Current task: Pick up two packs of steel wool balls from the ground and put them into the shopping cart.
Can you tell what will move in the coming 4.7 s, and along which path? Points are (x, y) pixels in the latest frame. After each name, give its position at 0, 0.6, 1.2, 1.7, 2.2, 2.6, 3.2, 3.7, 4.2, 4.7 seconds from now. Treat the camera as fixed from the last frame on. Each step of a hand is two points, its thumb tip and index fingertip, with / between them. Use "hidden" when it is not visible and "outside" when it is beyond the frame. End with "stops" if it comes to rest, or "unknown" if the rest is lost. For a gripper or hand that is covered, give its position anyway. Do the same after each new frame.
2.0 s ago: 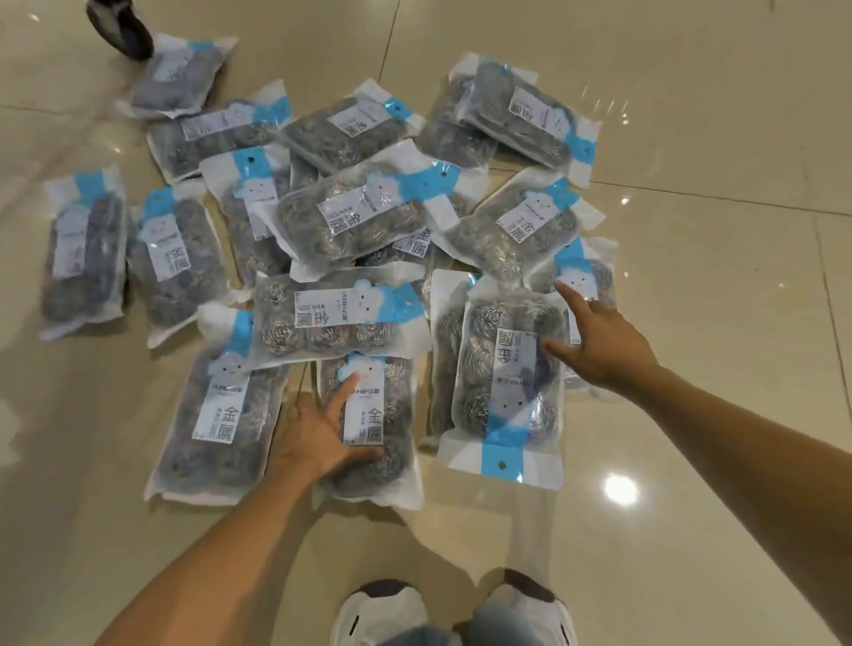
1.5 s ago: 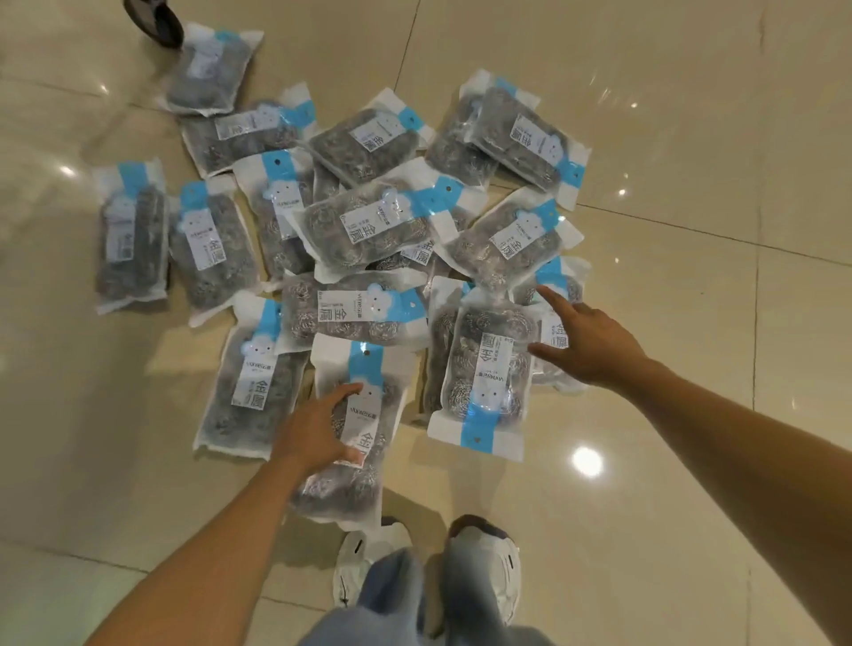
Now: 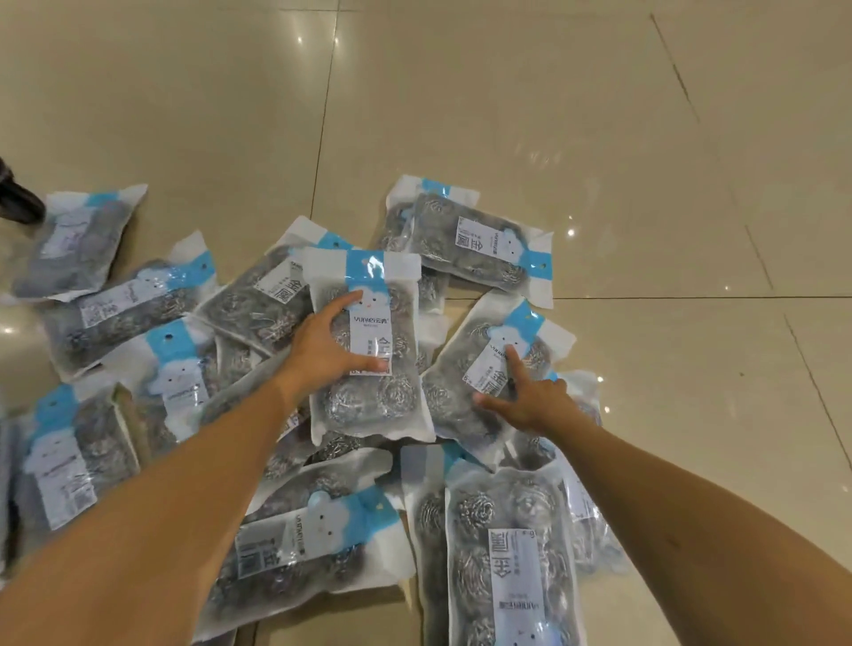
steel wool pack: (369, 344) (379, 327) outside hidden hidden hidden hidden hidden hidden hidden
steel wool pack: (493, 370) (475, 365) (641, 202) hidden hidden hidden hidden hidden hidden hidden
left hand: (387, 369)/(364, 296) (390, 342)/(371, 276) outside unknown
right hand: (469, 391)/(512, 341) (466, 379)/(492, 321) (618, 244)/(610, 48) unknown

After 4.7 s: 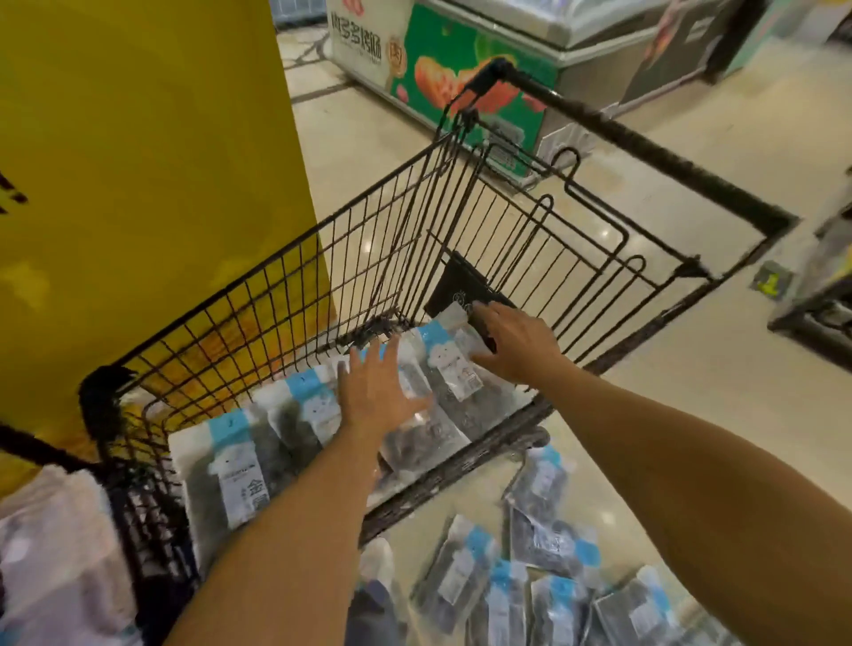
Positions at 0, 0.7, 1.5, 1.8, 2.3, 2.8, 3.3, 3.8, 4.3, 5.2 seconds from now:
left hand: (437, 393)/(392, 327) outside outside outside outside outside outside outside outside outside
right hand: (465, 353)/(475, 295) outside outside outside outside outside outside outside outside outside

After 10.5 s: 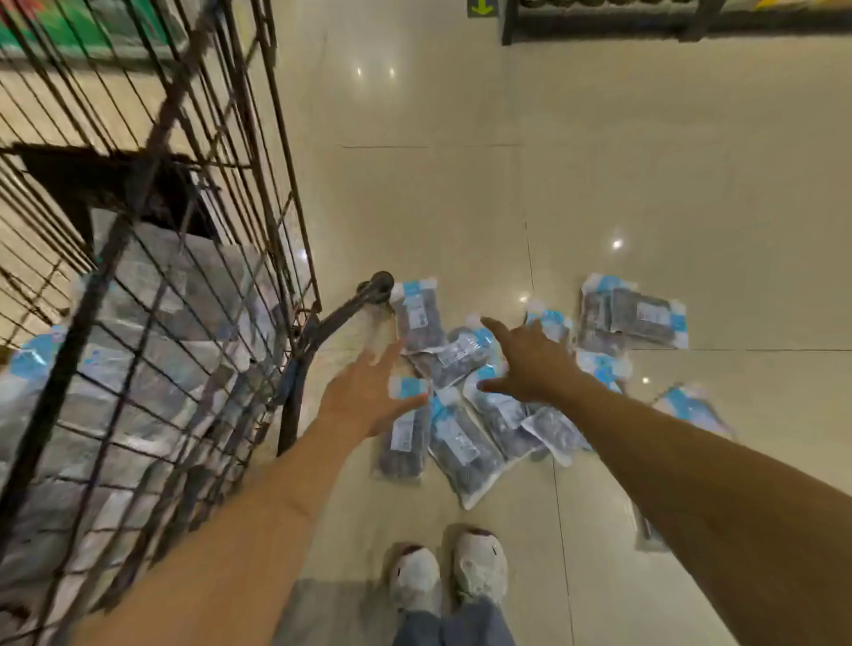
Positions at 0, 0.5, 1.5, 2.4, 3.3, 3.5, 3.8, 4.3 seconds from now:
steel wool pack: (406, 429) (406, 429) (403, 430) hidden outside outside (39, 345) (56, 349)
steel wool pack: (462, 446) (462, 446) (486, 434) hidden outside outside (94, 220) (113, 236)
left hand: (430, 391)/(400, 331) (407, 440)/(393, 400) (409, 482)/(402, 417) unknown
right hand: (474, 380)/(484, 312) (458, 450)/(454, 402) (491, 459)/(475, 401) unknown

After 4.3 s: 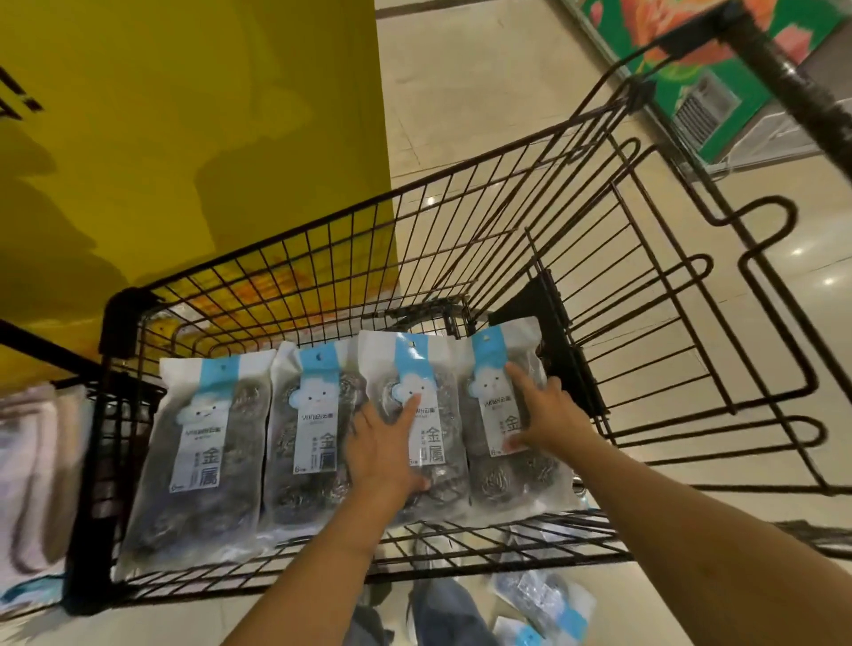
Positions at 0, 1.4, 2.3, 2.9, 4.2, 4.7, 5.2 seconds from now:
steel wool pack: (417, 426) (353, 565) hidden hidden hidden hidden hidden
steel wool pack: (510, 420) (480, 583) hidden hidden hidden hidden hidden
left hand: (431, 478)/(413, 387) (515, 594)/(582, 439) unknown
right hand: (502, 442)/(508, 359) (593, 644)/(746, 565) unknown

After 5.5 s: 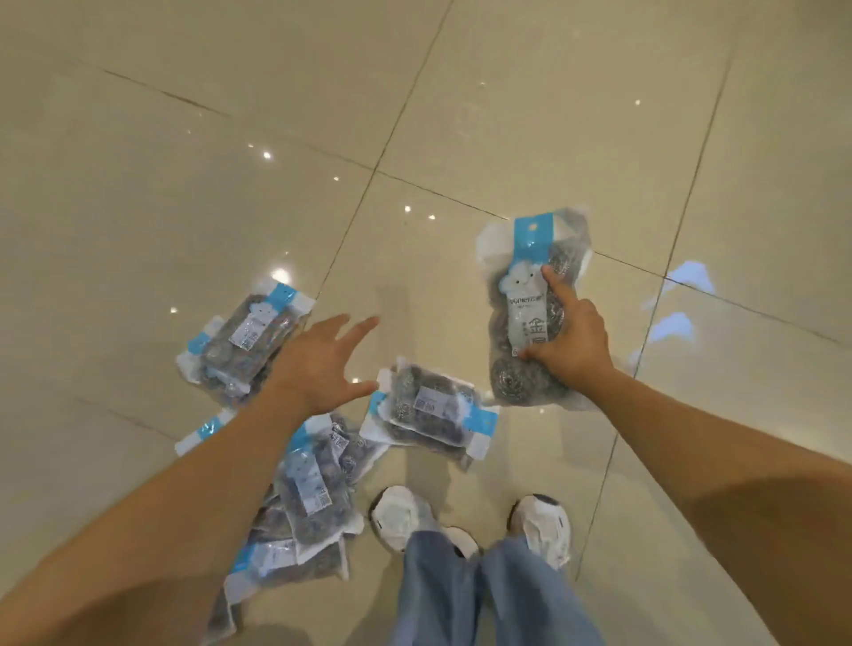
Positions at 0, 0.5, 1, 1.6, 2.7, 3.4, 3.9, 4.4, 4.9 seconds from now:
steel wool pack: (535, 306) (591, 469) (507, 483) (513, 481) hidden hidden hidden hidden hidden
left hand: (378, 378)/(376, 307) (454, 414)/(491, 371) (416, 411)/(465, 401) (413, 411)/(466, 395) unknown
right hand: (514, 350)/(544, 266) (553, 483)/(620, 453) (480, 483)/(535, 479) (482, 483)/(539, 472) unknown

